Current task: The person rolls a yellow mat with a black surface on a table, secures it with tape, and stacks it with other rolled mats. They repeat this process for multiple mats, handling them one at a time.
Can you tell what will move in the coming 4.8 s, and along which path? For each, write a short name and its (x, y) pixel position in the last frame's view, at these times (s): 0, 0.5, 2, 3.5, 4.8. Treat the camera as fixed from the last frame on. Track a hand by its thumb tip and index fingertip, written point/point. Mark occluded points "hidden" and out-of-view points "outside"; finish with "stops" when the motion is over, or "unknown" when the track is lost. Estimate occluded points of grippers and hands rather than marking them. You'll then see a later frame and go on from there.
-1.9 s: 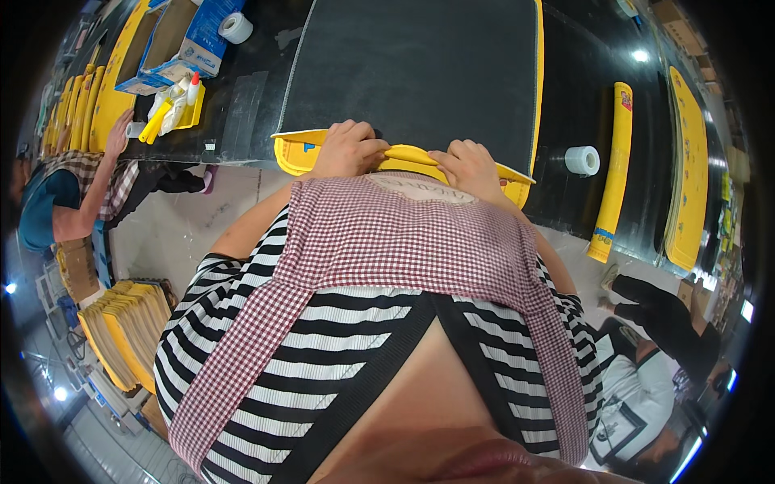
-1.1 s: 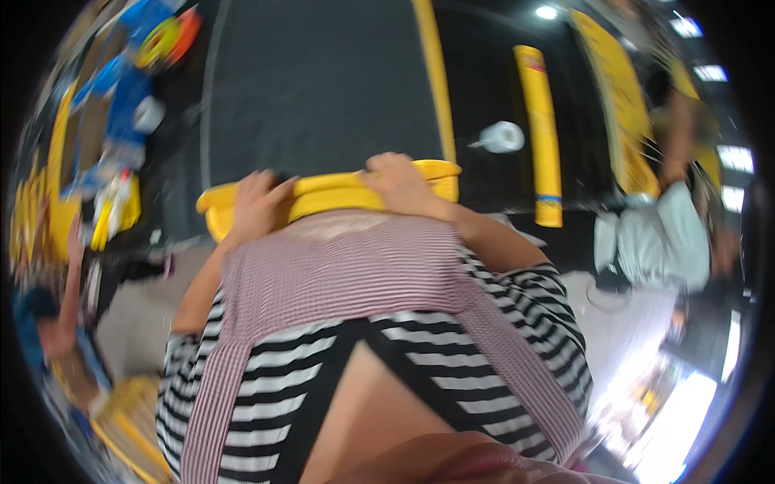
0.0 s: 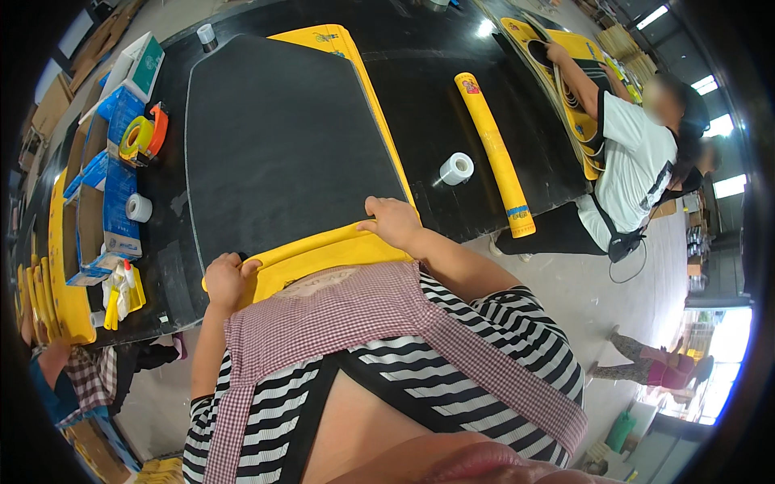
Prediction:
yellow mat with black backing: (288, 155) (290, 151) (284, 174) (273, 143) (291, 174)
left hand: (257, 261)/(239, 268) (241, 265)/(226, 271) (243, 253)/(241, 247) (263, 174)/(249, 155) (264, 205)/(260, 188)
right hand: (360, 226)/(374, 216) (367, 223)/(377, 217) (387, 212)/(384, 200) (332, 158)/(330, 129) (324, 205)/(327, 165)

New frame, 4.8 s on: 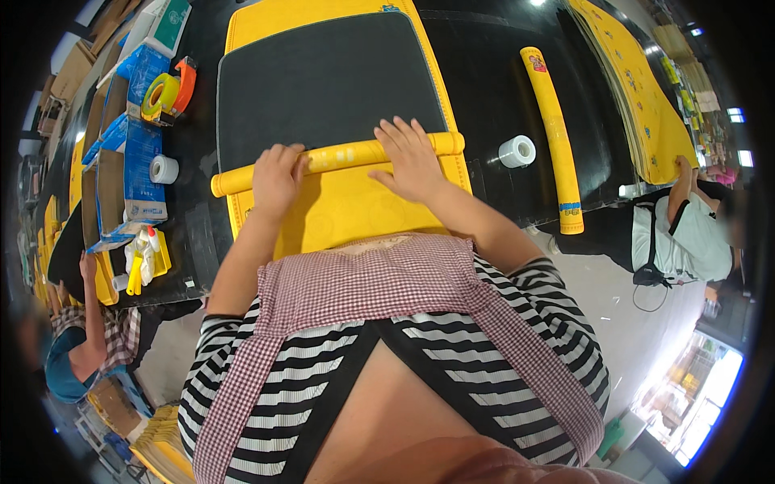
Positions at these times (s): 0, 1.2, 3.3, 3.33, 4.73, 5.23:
yellow mat with black backing: (337, 136) (334, 167) (346, 160) (349, 176) (343, 184) (352, 154)
left hand: (304, 166)/(300, 148) (240, 201)/(229, 198) (339, 190)/(331, 156) (341, 199)/(334, 163) (349, 216)/(348, 178) (337, 183)/(341, 139)
right hand: (372, 172)/(378, 130) (463, 157)/(467, 142) (376, 178)/(372, 149) (379, 188)/(375, 160) (457, 142)/(469, 125) (526, 138)/(519, 125)

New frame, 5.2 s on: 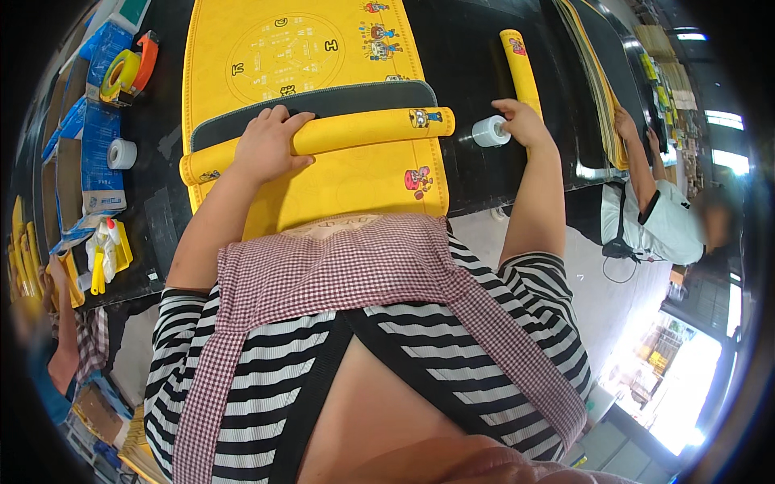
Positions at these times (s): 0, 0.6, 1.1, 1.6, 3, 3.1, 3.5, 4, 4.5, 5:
yellow mat with black backing: (321, 131) (312, 135) (302, 135) (310, 162) (300, 58) (300, 54) (302, 134) (290, 66) (285, 32) (374, 89)
roll of clear wrapping tape: (490, 132) (371, 120) (320, 118) (325, 207) (306, 24) (308, 23) (330, 173) (303, 35) (296, 64) (399, 91)
left hand: (305, 161)/(310, 114) (312, 158)/(313, 114) (316, 136)/(314, 111) (310, 125)/(300, 119) (286, 76)/(285, 46) (285, 73)/(288, 43) (293, 149)/(292, 119) (285, 101)/(280, 64) (282, 56)/(272, 33) (363, 132)/(352, 85)
right hand: (502, 120)/(496, 106) (363, 112)/(361, 98) (317, 119)/(319, 111) (323, 184)/(322, 122) (304, 33)/(300, 22) (303, 35)/(302, 23) (324, 159)/(304, 128) (295, 55)/(292, 31) (296, 80)/(288, 56) (397, 80)/(388, 70)

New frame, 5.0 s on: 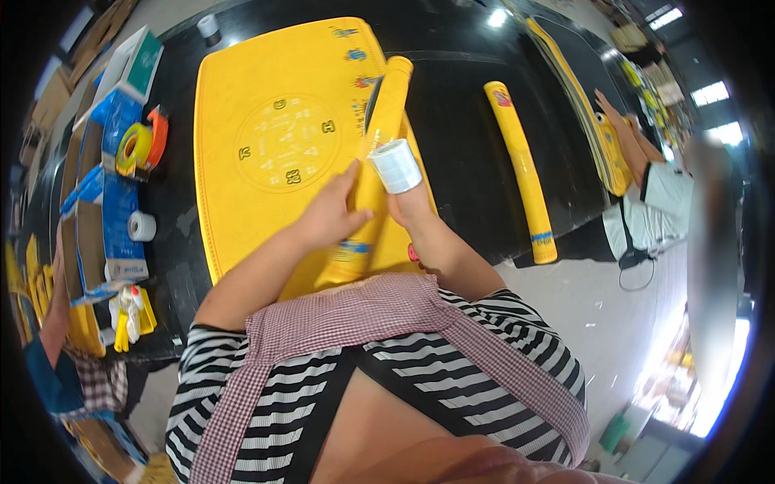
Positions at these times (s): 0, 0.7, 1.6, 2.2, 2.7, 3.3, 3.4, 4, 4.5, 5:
yellow mat with black backing: (373, 169) (501, 166) (511, 186) stops
yellow mat with black backing: (291, 151) (294, 150) (309, 160) (303, 167) (264, 31) (230, 149) (246, 170) (288, 154) (284, 159) (303, 162)
roll of clear wrapping tape: (396, 166) (480, 199) stops
left hand: (366, 211)/(353, 166) (246, 299)/(228, 285) (235, 293)/(237, 280) (193, 253)/(200, 242) (81, 87)/(89, 73) unknown
right hand: (393, 156)/(385, 146) (493, 190)/(487, 184) (420, 240)/(437, 215) (446, 245)/(440, 245) outside unknown

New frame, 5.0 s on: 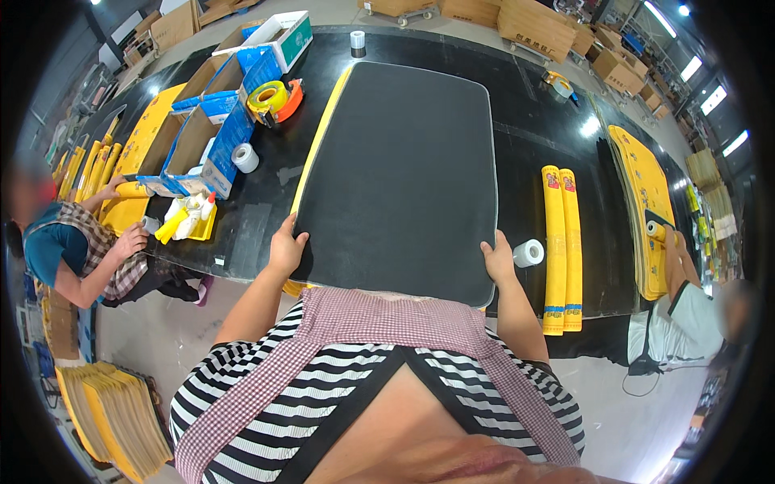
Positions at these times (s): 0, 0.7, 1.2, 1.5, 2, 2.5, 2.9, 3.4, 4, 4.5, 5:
yellow mat with black backing: (403, 169) (389, 173) (392, 150) (394, 155) (399, 157) (401, 160) (400, 166) (399, 162) stops
left hand: (304, 236)/(294, 213) (312, 284)/(313, 267) (343, 232)/(337, 204) (369, 241)/(377, 221) (365, 266)/(371, 242) (363, 278)/(369, 261) (361, 279)/(366, 270) (363, 264)/(365, 259) (353, 275)/(363, 257) (352, 254)/(342, 244) (347, 256)/(327, 253)
right hand: (482, 243)/(488, 229) (477, 301)/(467, 289) (461, 244)/(475, 222) (428, 247)/(433, 227) (421, 265)/(414, 247) (410, 285)/(409, 268) (412, 290)/(410, 277) (416, 270)/(413, 269) (426, 291)/(421, 268) (438, 267)/(440, 259) (445, 270)/(463, 271)

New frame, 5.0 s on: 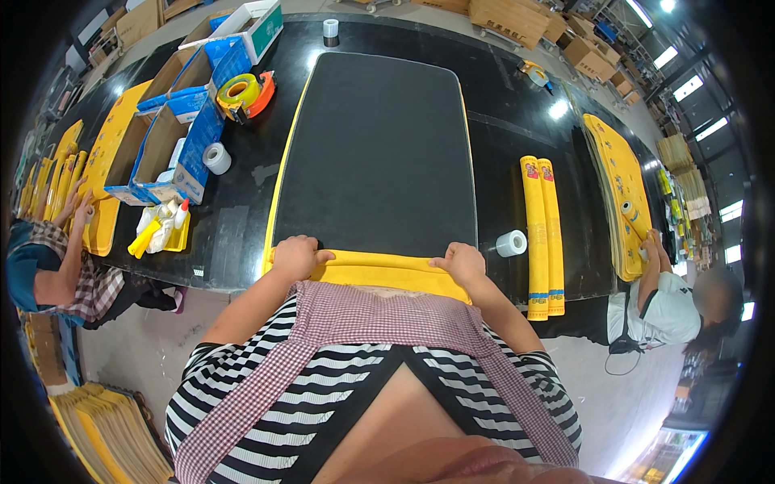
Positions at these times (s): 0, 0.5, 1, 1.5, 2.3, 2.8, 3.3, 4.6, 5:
yellow mat with black backing: (380, 155) (380, 156) (381, 158) (375, 195) (374, 193) (370, 197) (379, 148) (369, 219) (369, 222)
left hand: (332, 257)/(311, 254) (320, 253)/(296, 250) (317, 251)/(297, 252) (314, 256)/(292, 259) (303, 245)/(303, 238) (325, 267)/(323, 237) (344, 159)/(333, 139) (344, 255)/(344, 227) (278, 242)/(281, 234)
right hand: (432, 264)/(449, 264) (440, 265)/(455, 264) (442, 267)/(460, 267) (442, 267)/(455, 266) (451, 260)/(452, 256) (438, 278)/(443, 252) (445, 180)/(446, 169) (428, 270)/(431, 249) (468, 272)/(465, 260)

